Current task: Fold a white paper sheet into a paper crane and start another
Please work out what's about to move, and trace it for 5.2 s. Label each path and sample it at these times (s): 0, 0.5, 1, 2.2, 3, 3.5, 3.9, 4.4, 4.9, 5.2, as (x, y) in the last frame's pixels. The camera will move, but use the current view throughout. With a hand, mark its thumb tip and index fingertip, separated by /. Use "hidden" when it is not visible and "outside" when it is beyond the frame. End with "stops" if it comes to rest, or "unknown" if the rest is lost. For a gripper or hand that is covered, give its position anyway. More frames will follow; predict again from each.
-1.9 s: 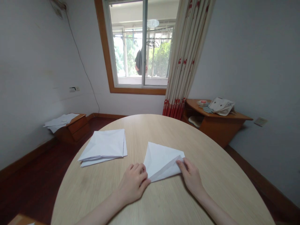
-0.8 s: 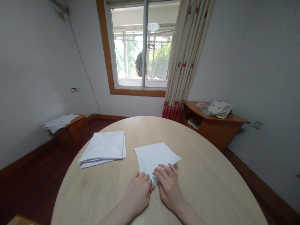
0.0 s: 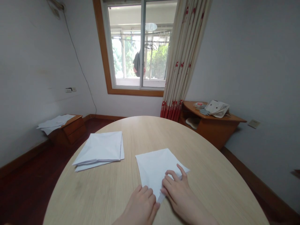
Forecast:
folded white paper sheet: (158, 170) (158, 172) (160, 173) (159, 171) (155, 173) (154, 174) stops
left hand: (156, 203)/(154, 208) (155, 203)/(153, 207) (149, 204)/(147, 203) (159, 216)/(163, 200) outside/(164, 192) (162, 223)/(162, 191) (157, 204)/(162, 188) stops
right hand: (164, 185)/(165, 191) (158, 185)/(163, 189) (160, 184)/(160, 187) (165, 180)/(161, 182) (161, 178)/(160, 177) stops

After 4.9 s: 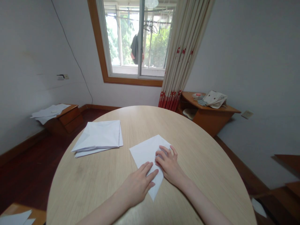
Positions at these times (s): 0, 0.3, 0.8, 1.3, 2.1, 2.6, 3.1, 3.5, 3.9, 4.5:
left hand: (152, 183)/(158, 171) (153, 183)/(159, 171) (153, 184)/(158, 171) (151, 178)/(155, 168) stops
right hand: (157, 161)/(156, 163) (157, 161)/(156, 163) (159, 160)/(152, 158) (164, 163)/(167, 169) (163, 164)/(165, 170) (162, 168)/(166, 176) (161, 178)/(166, 186) (160, 185)/(164, 194) (161, 192)/(167, 199) (160, 199)/(166, 204)

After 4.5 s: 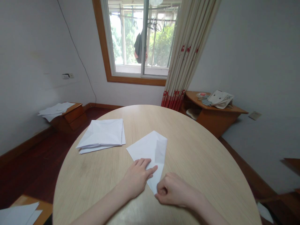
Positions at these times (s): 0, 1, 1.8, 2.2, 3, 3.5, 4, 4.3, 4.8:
left hand: (151, 175)/(157, 168) (157, 178)/(157, 168) (157, 173)/(151, 169) (157, 172)/(151, 170) (156, 171)/(152, 170) (156, 171)/(152, 170) (156, 172)/(151, 170) (156, 176)/(151, 172) (156, 183)/(151, 177)
right hand: (161, 197)/(167, 203) (163, 178)/(164, 186) (159, 185)/(160, 179) (160, 185)/(159, 181) (161, 178)/(164, 185) (162, 188)/(164, 196) (162, 196)/(164, 203) (164, 174)/(168, 183) (163, 167)/(167, 175)

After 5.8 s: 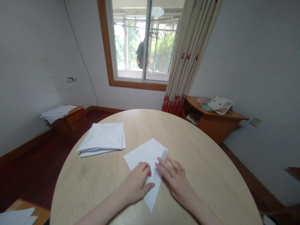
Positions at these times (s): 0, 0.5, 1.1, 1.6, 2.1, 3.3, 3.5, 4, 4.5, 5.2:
folded white paper sheet: (150, 166) (151, 166) (152, 164) (151, 166) (150, 165) (150, 189) (150, 191) (148, 193) (148, 193) (147, 195)
left hand: (152, 185)/(151, 179) (156, 187)/(155, 179) (159, 200)/(163, 179) (157, 221)/(164, 179) (159, 194)/(162, 186) (167, 203)/(163, 215) (160, 182)/(164, 187) (165, 190)/(167, 208) (162, 203)/(169, 206) (161, 203)/(173, 204)
right hand: (170, 175)/(156, 165) (173, 174)/(162, 171) (169, 181)/(159, 175) (173, 178)/(161, 174) (170, 175)/(167, 179) (170, 177)/(172, 178) (170, 178)/(170, 180) (169, 179)/(168, 180) (169, 176)/(165, 166) (170, 172)/(174, 175)

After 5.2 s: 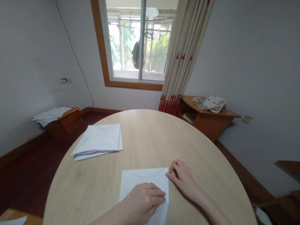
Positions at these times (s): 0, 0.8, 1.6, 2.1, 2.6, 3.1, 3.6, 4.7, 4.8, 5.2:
left hand: (159, 204)/(170, 205) (153, 203)/(168, 205) (157, 195)/(164, 200) (159, 195)/(165, 199) (158, 195)/(162, 194) (158, 196)/(161, 195) (159, 195)/(162, 195) (158, 196)/(161, 195) (157, 195)/(160, 195) (153, 187)/(157, 186)
right hand: (167, 172)/(171, 175) (163, 177)/(165, 180) (163, 177)/(168, 183) (171, 198)/(176, 201) (173, 200)/(177, 206) (168, 183)/(172, 191) (165, 172)/(170, 178) (164, 166)/(167, 173) (164, 169)/(167, 176) (162, 179)/(167, 187)

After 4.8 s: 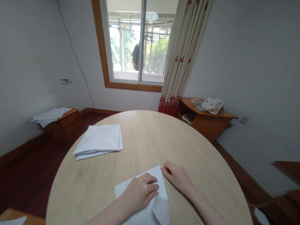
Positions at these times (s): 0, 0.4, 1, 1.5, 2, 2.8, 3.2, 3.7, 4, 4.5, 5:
folded white paper sheet: (143, 199) (141, 197) (141, 197) (142, 196) (147, 199) (150, 195) (149, 193) (146, 186) (143, 184) (144, 178) (143, 171)
left hand: (157, 192)/(160, 192) (153, 185)/(157, 184) (153, 185)/(157, 184) (153, 185)/(157, 183) (150, 184)/(153, 175) (159, 204)/(155, 171) (157, 202)/(154, 165) (158, 199)/(159, 177) (155, 190)/(158, 175) (142, 182)/(153, 171) (142, 179)/(152, 170)
right hand: (164, 168)/(166, 175) (161, 177)/(166, 185) (165, 190)/(169, 194) (165, 189)/(169, 194) (162, 180)/(167, 186) (162, 176)/(160, 179) (160, 180)/(155, 165) (160, 175)/(156, 162) (161, 177)/(155, 164) (162, 179)/(155, 168) (162, 186)/(154, 182)

